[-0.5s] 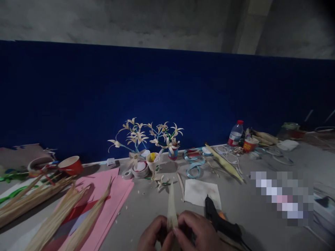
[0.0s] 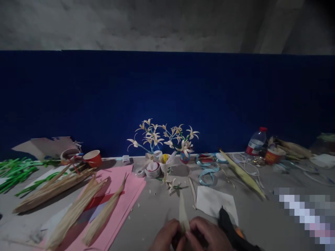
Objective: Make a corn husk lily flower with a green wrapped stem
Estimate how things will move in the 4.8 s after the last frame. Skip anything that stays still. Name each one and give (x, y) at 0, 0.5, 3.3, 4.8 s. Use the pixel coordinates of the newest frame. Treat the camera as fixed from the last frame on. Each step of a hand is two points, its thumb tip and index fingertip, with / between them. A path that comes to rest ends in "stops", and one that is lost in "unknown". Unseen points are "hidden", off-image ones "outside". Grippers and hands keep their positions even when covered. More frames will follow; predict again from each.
small pale corn husk piece: (182, 208) (177, 199) (122, 204) (122, 206)
green corn husk bundle: hidden hidden (192, 217) (212, 218)

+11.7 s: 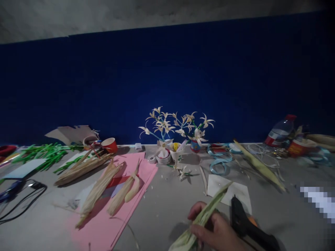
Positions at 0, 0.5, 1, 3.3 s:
single green husk leaf: (202, 219) (197, 219) (191, 219) (195, 223)
right hand: (189, 226)/(191, 221) (195, 224)/(194, 219) (188, 231)/(189, 236) (191, 235)/(194, 238)

